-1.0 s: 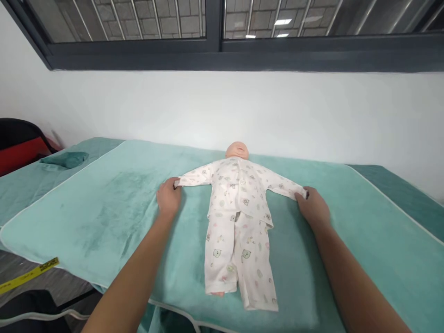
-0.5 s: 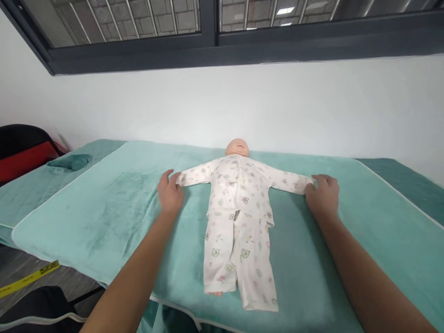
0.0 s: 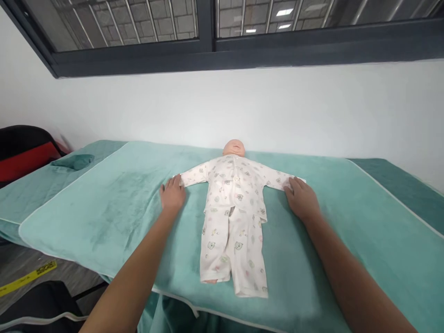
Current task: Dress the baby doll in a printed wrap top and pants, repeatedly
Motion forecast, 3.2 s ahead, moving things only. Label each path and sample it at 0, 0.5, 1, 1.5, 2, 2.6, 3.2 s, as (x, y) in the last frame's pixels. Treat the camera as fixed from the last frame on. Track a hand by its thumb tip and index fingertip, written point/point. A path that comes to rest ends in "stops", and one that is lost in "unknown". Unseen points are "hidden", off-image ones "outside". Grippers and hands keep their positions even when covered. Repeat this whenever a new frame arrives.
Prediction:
white wrap top with green bear print: (235, 184) (233, 184) (233, 184) (233, 184) (232, 183) (235, 173) (233, 180)
white pants with green bear print: (233, 250) (233, 250) (230, 239) (230, 248) (229, 248) (235, 231) (231, 237)
left hand: (179, 187)/(180, 176) (201, 265)/(206, 250) (213, 281)/(215, 266) (191, 287)/(198, 274) (214, 188)/(212, 182) (216, 183)/(219, 177) (212, 194)/(214, 187)
right hand: (286, 188)/(286, 180) (265, 257)/(256, 240) (229, 280)/(220, 278) (250, 294)/(243, 282) (254, 182)/(254, 180) (256, 182)/(252, 179) (253, 203)/(251, 194)

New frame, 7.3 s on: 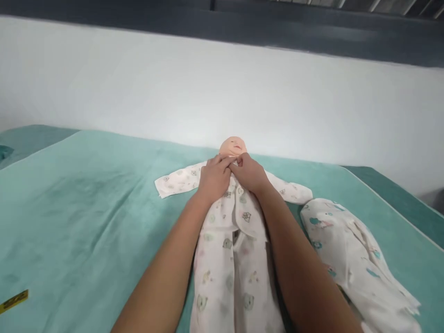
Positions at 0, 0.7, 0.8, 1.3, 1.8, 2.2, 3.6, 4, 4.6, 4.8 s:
white wrap top with green bear print: (232, 202) (233, 198) (234, 198) (239, 200) (237, 199) (236, 202) (264, 187) (279, 195) (285, 193) (282, 191)
left hand: (225, 166)/(235, 159) (224, 164)/(238, 157) (224, 164)/(239, 161) (242, 191)/(248, 188) (246, 196)/(239, 194) (243, 193)/(240, 196) (169, 165)/(166, 165) (165, 169)/(159, 170) (204, 179)/(211, 165) (192, 172)/(197, 162)
right hand: (230, 165)/(237, 166) (245, 158)/(243, 161) (250, 158)/(248, 161) (269, 174)/(273, 177) (248, 174)/(251, 192) (245, 196)/(252, 199) (282, 184)/(281, 191) (318, 207)/(320, 211) (261, 207)/(255, 205) (279, 219)/(270, 221)

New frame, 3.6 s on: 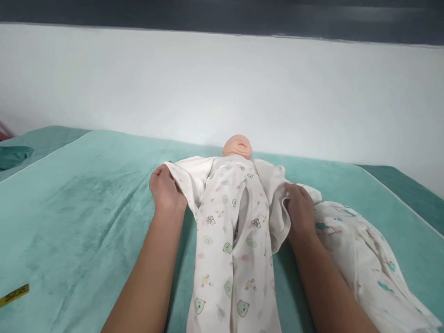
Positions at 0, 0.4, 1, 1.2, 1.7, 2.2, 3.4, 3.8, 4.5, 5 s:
white wrap top with green bear print: (267, 190) (282, 198) (289, 196) (286, 193) (286, 187) (276, 184) (301, 199) (316, 207) (289, 209) (281, 207)
left hand: (171, 166)/(168, 166) (167, 170)/(161, 170) (206, 179)/(213, 165) (194, 173)/(200, 162) (193, 170)/(196, 165) (193, 170)/(196, 167) (188, 178)/(191, 163) (216, 171)/(225, 163) (265, 181)/(267, 176) (252, 167)/(253, 160)
right hand: (287, 186)/(286, 193) (327, 211)/(330, 215) (264, 210)/(258, 207) (283, 222)/(274, 224) (205, 172)/(201, 174) (200, 175)/(200, 173) (268, 178)/(261, 167) (284, 182)/(276, 169) (288, 179)/(286, 168) (300, 179)/(299, 168)

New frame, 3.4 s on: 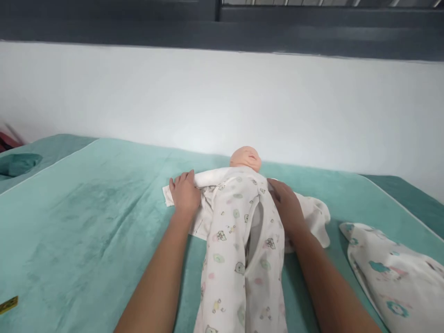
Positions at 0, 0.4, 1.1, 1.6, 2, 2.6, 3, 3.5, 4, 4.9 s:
white wrap top with green bear print: (305, 211) (319, 219) (291, 220) (283, 218) (297, 228) stops
white pants with green bear print: (243, 257) (243, 257) (243, 257) (243, 257) (243, 257) (234, 267) (237, 295) (238, 305) (239, 328) outside
left hand: (191, 186)/(194, 171) (219, 181)/(227, 173) (268, 190)/(269, 185) (254, 177)/(255, 169) (259, 182)/(254, 176) (227, 190)/(219, 193) (218, 218)/(207, 220) (210, 251)/(206, 243) (207, 288)/(197, 284) outside
right hand: (270, 188)/(263, 177) (287, 192)/(279, 179) (291, 189)/(289, 178) (304, 189)/(302, 178) (298, 178)/(297, 174) (249, 189)/(257, 195) (257, 213)/(269, 221) (265, 241)/(270, 245) (264, 281)/(263, 281) outside

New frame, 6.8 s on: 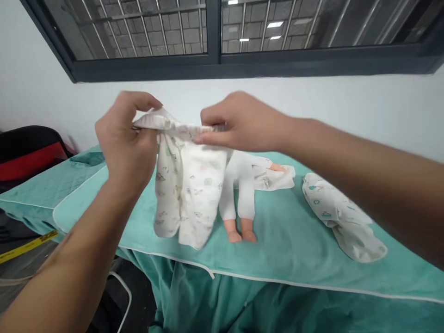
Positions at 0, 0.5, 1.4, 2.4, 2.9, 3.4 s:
baby doll: (239, 171) (239, 171) (235, 166) (194, 150) (163, 151) (166, 153)
white wrap top with green bear print: (271, 176) (271, 176) (271, 176) (271, 176) (271, 176) (246, 173)
white pants with green bear print: (189, 180) (197, 201) (202, 191) stops
left hand: (154, 121)/(164, 112) (182, 169)/(182, 165) (227, 173)/(227, 175) (188, 156)/(197, 164) (159, 156)/(166, 165) (178, 176)/(185, 167)
right hand: (197, 133)/(217, 140) (202, 166)/(212, 173) (232, 149)/(241, 151) (200, 137)/(202, 141) (172, 143)/(175, 138) (230, 164)/(235, 163)

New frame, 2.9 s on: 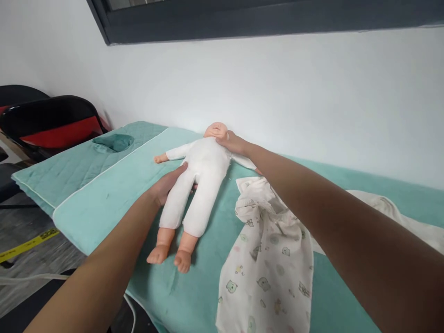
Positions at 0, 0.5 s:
white wrap top with green bear print: (364, 205) (364, 241)
left hand: (195, 164)/(201, 176) (223, 212)/(236, 196)
right hand: (215, 141)/(218, 133) (306, 196)/(312, 194)

